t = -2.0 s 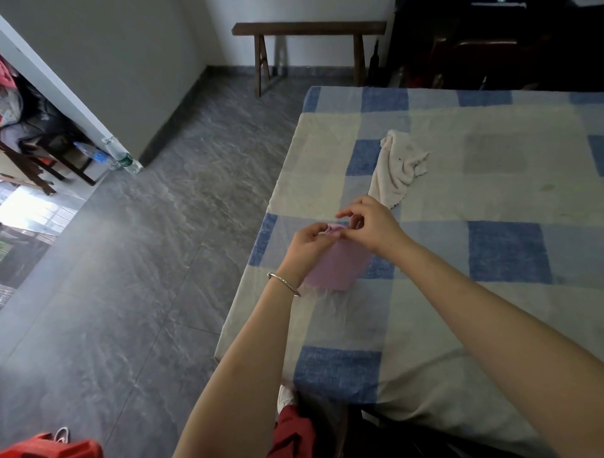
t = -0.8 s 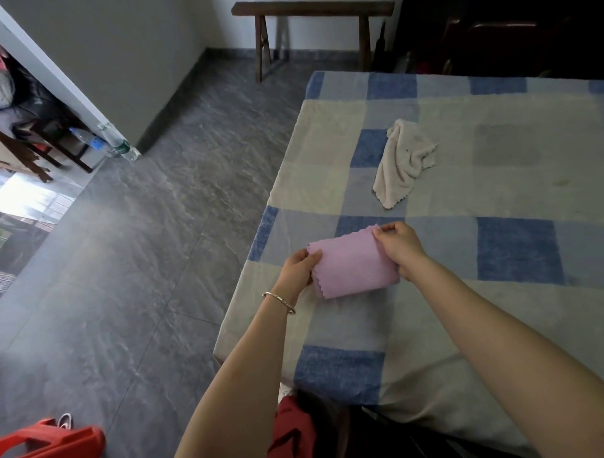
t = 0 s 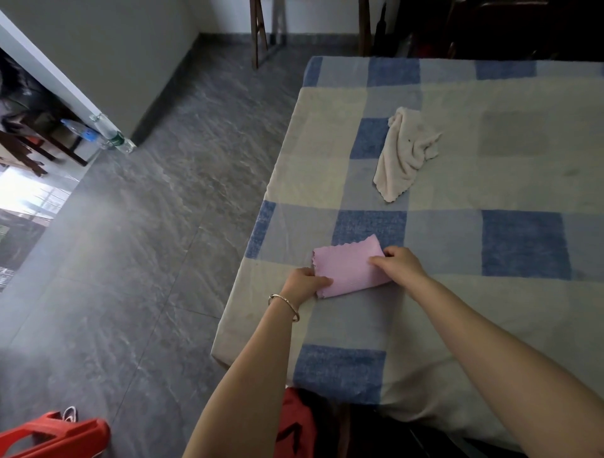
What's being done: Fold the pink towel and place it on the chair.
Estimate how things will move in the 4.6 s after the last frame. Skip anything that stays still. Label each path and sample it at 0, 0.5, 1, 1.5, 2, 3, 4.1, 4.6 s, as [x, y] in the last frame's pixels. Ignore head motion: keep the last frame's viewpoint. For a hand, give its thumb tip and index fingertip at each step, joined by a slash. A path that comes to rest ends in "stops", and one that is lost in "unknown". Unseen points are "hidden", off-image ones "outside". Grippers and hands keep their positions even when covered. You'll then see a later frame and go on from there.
pink towel: [349, 267] [345, 258] [348, 274] [350, 272] [350, 273] [350, 274] [343, 282] [347, 280]
left hand: [331, 281]/[321, 282] [319, 261]/[320, 259] [319, 293]/[314, 294] [320, 303]/[318, 304] [326, 313]/[323, 308] [322, 308]/[323, 307] [326, 301]/[320, 311] [319, 276]/[312, 290]
right hand: [371, 258]/[383, 265] [367, 239]/[369, 241] [373, 270]/[383, 259] [329, 304]/[350, 309] [327, 307]/[331, 315] [323, 308]/[330, 308] [370, 270]/[380, 265] [370, 251]/[374, 255]

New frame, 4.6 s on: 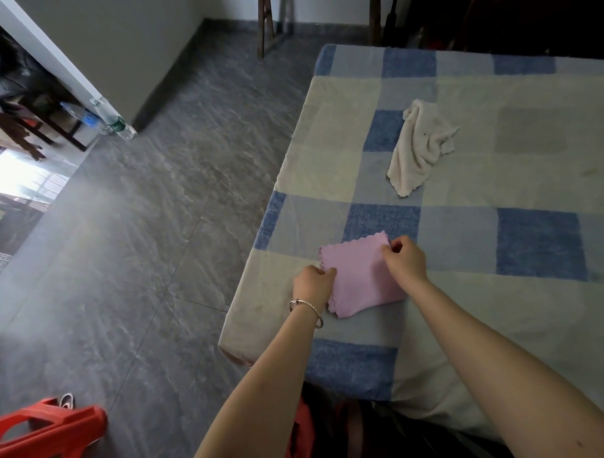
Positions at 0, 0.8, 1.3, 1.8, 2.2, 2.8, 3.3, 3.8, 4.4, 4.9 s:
pink towel: [361, 275] [362, 270] [358, 260] [357, 247] [345, 232] [345, 264] stops
left hand: [332, 269]/[325, 283] [329, 253]/[333, 258] [345, 254]/[345, 247] [339, 247]/[334, 234] [320, 244]/[324, 238] [302, 281]/[308, 268] [332, 288]/[323, 262] [336, 282]/[340, 276] [334, 300]/[333, 292] [330, 290]/[332, 285]
right hand: [385, 246]/[388, 250] [380, 239]/[381, 236] [375, 238]/[374, 228] [383, 228]/[386, 219] [382, 237]/[381, 230] [369, 279]/[382, 276] [374, 274]/[372, 273] [384, 277]/[380, 275] [380, 285]/[378, 282] [389, 270]/[379, 266]

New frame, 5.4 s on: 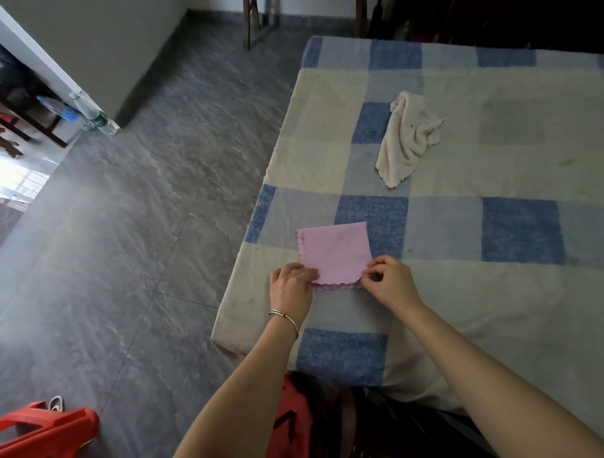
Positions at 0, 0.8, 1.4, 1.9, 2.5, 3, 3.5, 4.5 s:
left hand: [308, 287]/[318, 282] [294, 261]/[296, 250] [293, 235]/[293, 227] [293, 229]/[296, 227] [287, 230]/[293, 225] [299, 223]/[293, 218] [295, 219]/[296, 223] [300, 284]/[305, 284]
right hand: [363, 275]/[364, 272] [344, 262]/[348, 258] [309, 226]/[313, 225] [301, 223]/[309, 224] [299, 222]/[301, 225] [340, 221]/[346, 206] [350, 217]/[347, 217] [357, 277]/[357, 272]

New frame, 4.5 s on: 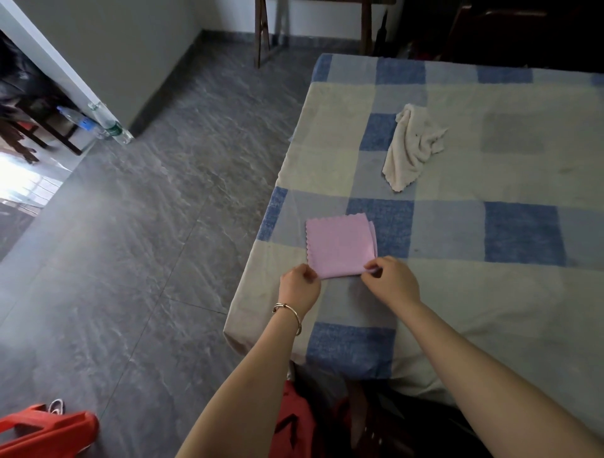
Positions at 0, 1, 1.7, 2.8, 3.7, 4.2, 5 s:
pink towel: [341, 246] [347, 250] [345, 249] [273, 229] [84, 247] outside outside
left hand: [311, 278]/[315, 278] [314, 265]/[311, 265] [314, 239]/[314, 243] [250, 222]/[250, 227] [52, 245]/[43, 258] outside outside
right hand: [366, 272]/[365, 268] [378, 265]/[383, 269] [363, 238]/[373, 243] [291, 202]/[295, 206] [94, 212]/[106, 216] outside/[3, 218] outside

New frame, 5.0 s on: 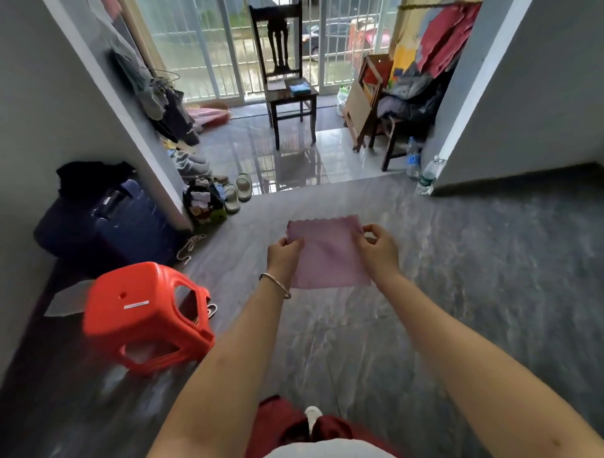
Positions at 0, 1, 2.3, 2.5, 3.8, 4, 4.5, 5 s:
pink towel: [327, 252] [271, 151] [299, 86] [295, 84] [280, 54] [282, 48] [291, 35] [289, 35]
left hand: [304, 241]/[302, 244] [253, 146]/[251, 146] [283, 84]/[284, 83] [279, 81]/[279, 81] [267, 52]/[268, 55] [269, 47]/[270, 46] [280, 36]/[279, 36] [277, 35]/[278, 36]
right hand: [356, 228]/[356, 235] [289, 129]/[290, 134] [315, 69]/[313, 73] [310, 68]/[309, 71] [291, 38]/[291, 43] [292, 33]/[293, 38] [300, 21]/[300, 25] [296, 22]/[296, 26]

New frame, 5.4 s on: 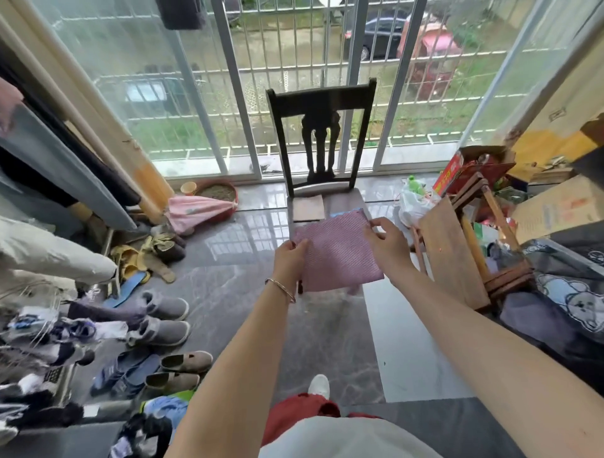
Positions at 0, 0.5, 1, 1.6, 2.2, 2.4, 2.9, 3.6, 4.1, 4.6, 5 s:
pink towel: [338, 251] [331, 219] [345, 193] [356, 182] [353, 198] [352, 207] [348, 219] [347, 222] [347, 215] stops
left hand: [307, 241]/[309, 248] [315, 218]/[308, 211] [327, 191]/[321, 189] [342, 179]/[337, 177] [339, 196]/[337, 193] [339, 206]/[337, 203] [336, 218]/[334, 216] [336, 217]/[334, 218] [335, 214]/[329, 212] [338, 197]/[331, 195] [340, 187]/[332, 186]
right hand: [365, 223]/[363, 226] [358, 197]/[357, 201] [367, 172]/[366, 175] [373, 164]/[372, 169] [366, 188]/[366, 190] [365, 199]/[366, 199] [359, 210]/[359, 212] [358, 214]/[360, 214] [358, 209]/[362, 207] [362, 191]/[363, 188] [360, 182]/[362, 176]

